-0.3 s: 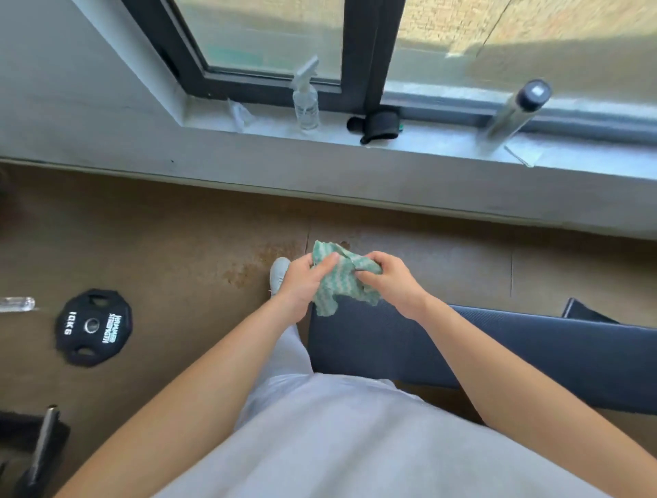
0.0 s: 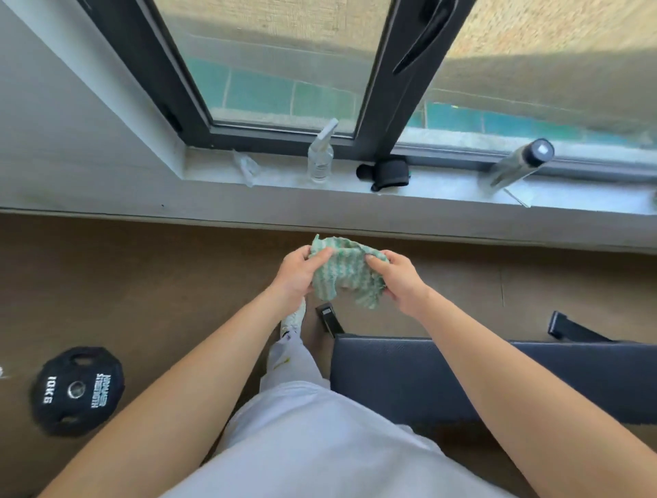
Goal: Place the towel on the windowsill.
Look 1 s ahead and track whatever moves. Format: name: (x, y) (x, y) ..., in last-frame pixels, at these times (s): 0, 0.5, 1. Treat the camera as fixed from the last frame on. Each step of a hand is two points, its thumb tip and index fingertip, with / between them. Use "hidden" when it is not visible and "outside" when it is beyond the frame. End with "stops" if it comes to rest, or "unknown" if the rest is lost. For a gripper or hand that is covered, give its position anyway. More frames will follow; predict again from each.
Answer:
green and white patterned towel: (347, 270) (320, 148) (331, 132)
left hand: (330, 252)/(330, 258) (292, 146)/(295, 137) (326, 144)/(324, 135)
right hand: (366, 260)/(365, 264) (344, 138)/(342, 133) (358, 166)/(368, 161)

